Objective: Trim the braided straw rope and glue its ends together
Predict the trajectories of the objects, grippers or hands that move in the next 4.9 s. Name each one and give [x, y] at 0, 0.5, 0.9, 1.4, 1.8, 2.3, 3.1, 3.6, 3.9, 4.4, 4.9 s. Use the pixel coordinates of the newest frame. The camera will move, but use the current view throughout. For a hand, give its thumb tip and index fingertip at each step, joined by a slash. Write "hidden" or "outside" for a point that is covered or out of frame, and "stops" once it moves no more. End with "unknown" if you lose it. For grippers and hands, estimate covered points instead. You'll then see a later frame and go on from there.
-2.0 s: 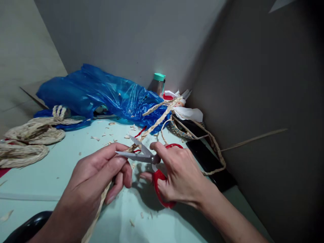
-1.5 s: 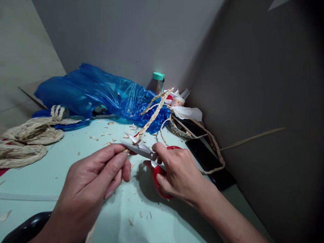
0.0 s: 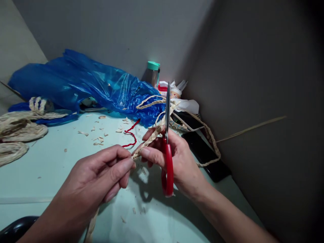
red-handled scissors: [168, 147] [170, 139] [170, 139] [167, 143] [167, 145] [171, 138] [181, 131] [186, 128] [188, 126] stops
braided straw rope: [152, 138] [154, 134] [152, 130] [150, 129] [151, 127] [155, 126] [156, 132] [158, 129] stops
left hand: [138, 159]/[133, 167] [137, 161]/[135, 166] [144, 169]/[134, 161] [137, 159]/[139, 172] [138, 159]/[146, 175] [140, 162]/[141, 179] [138, 163]/[137, 181] [135, 164]/[137, 180] [134, 165]/[135, 179] [136, 159]/[136, 152] [134, 157]/[135, 154]
right hand: [135, 153]/[147, 143] [142, 147]/[151, 138] [140, 152]/[151, 136] [137, 164]/[150, 137] [134, 163]/[151, 136] [142, 150]/[156, 129] [155, 130]/[167, 121] [163, 123]/[174, 117] [165, 121]/[177, 119] [167, 123]/[183, 123] [166, 122]/[182, 122]

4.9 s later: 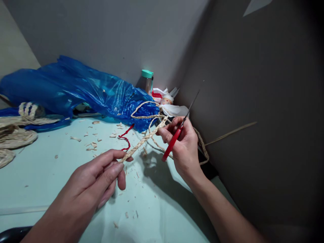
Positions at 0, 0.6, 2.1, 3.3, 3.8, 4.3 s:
red-handled scissors: [178, 132] [169, 134] [146, 146] [143, 158] [148, 149] [152, 148]
braided straw rope: [152, 134] [148, 132] [140, 119] [131, 118] [128, 112] [137, 130]
left hand: [128, 161]/[129, 158] [128, 158]/[128, 168] [118, 152]/[122, 143] [114, 157]/[120, 157] [115, 150]/[118, 139] [114, 149]/[114, 137]
right hand: [158, 128]/[172, 127] [150, 133]/[157, 130] [153, 159]/[144, 152] [154, 162]/[143, 146] [147, 153]/[143, 149] [137, 152]/[141, 148]

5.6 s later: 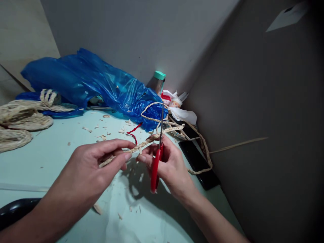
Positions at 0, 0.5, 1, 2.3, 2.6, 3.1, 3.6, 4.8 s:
red-handled scissors: [159, 150] [164, 152] [159, 150] [157, 145] [177, 147] [188, 138] [200, 138] [159, 152]
braided straw rope: [150, 140] [151, 145] [142, 126] [154, 127] [153, 132] [163, 140] [167, 148] [162, 122]
left hand: [135, 153]/[137, 150] [131, 153]/[133, 156] [126, 140]/[126, 134] [131, 143]/[131, 136] [135, 144]/[133, 144] [142, 154]/[144, 168] [132, 156]/[137, 156] [140, 155]/[139, 166]
right hand: [135, 159]/[148, 146] [137, 162]/[142, 141] [151, 153]/[155, 140] [158, 151]/[152, 142] [156, 138]/[157, 135] [169, 132]/[168, 135] [175, 134]/[182, 128] [150, 159]/[155, 139]

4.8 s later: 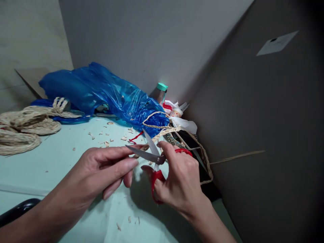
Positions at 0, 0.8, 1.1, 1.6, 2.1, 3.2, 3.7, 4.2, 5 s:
red-handled scissors: [159, 161] [161, 160] [162, 157] [180, 150] [193, 146] [200, 142] [178, 150] [186, 147] [145, 156]
braided straw rope: [163, 132] [162, 133] [160, 131] [168, 147] [168, 144] [171, 140] [166, 147] [165, 149] [165, 123]
left hand: [142, 162]/[141, 173] [141, 161]/[147, 153] [140, 158]/[145, 148] [136, 174]/[158, 156] [134, 154]/[134, 156] [140, 161]/[138, 170] [143, 168]/[142, 179] [140, 169]/[140, 184] [134, 146]/[134, 151]
right hand: [151, 167]/[156, 147] [168, 159]/[163, 139] [164, 156]/[160, 143] [159, 151]/[164, 148] [172, 143]/[179, 140] [183, 134]/[187, 132] [159, 147]/[167, 140] [169, 141]/[176, 135] [140, 163]/[142, 135]

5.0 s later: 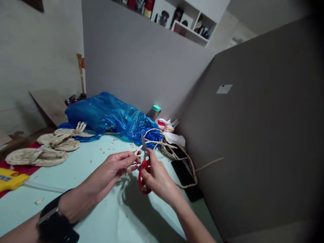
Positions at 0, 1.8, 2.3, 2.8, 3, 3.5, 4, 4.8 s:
red-handled scissors: [145, 164] [88, 140] [94, 144] [95, 144] [94, 144] [94, 144] [93, 146] [73, 156]
braided straw rope: [157, 142] [132, 107] [134, 115] [134, 117] [133, 117] [134, 117] [133, 119] [125, 125]
short red string: [137, 155] [137, 155] [137, 155] [128, 142] [128, 146] [127, 138] [125, 143] [125, 143]
left hand: [140, 156]/[140, 160] [81, 133]/[83, 135] [89, 136]/[90, 137] [92, 137]/[92, 139] [91, 137]/[91, 138] [91, 137]/[91, 138] [87, 136]/[88, 138] [64, 143]/[69, 142]
right hand: [142, 169]/[143, 149] [141, 178]/[143, 162] [124, 181]/[123, 163] [124, 155]/[126, 145] [116, 172]/[116, 159] [118, 154]/[120, 145] [103, 196]/[98, 184] [115, 213]/[104, 204]

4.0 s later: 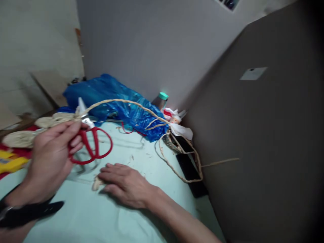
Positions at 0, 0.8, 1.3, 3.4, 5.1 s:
red-handled scissors: [90, 134] [65, 144] [95, 153] hidden [118, 148]
braided straw rope: [137, 105] [126, 112] [145, 125] hidden [159, 123]
left hand: [81, 122]/[83, 124] [52, 129]/[60, 128] [89, 142]/[91, 143] unknown
right hand: [102, 186]/[97, 173] [114, 205]/[103, 194] outside/[146, 240] [161, 233]/[158, 211] [182, 196]/[174, 190]

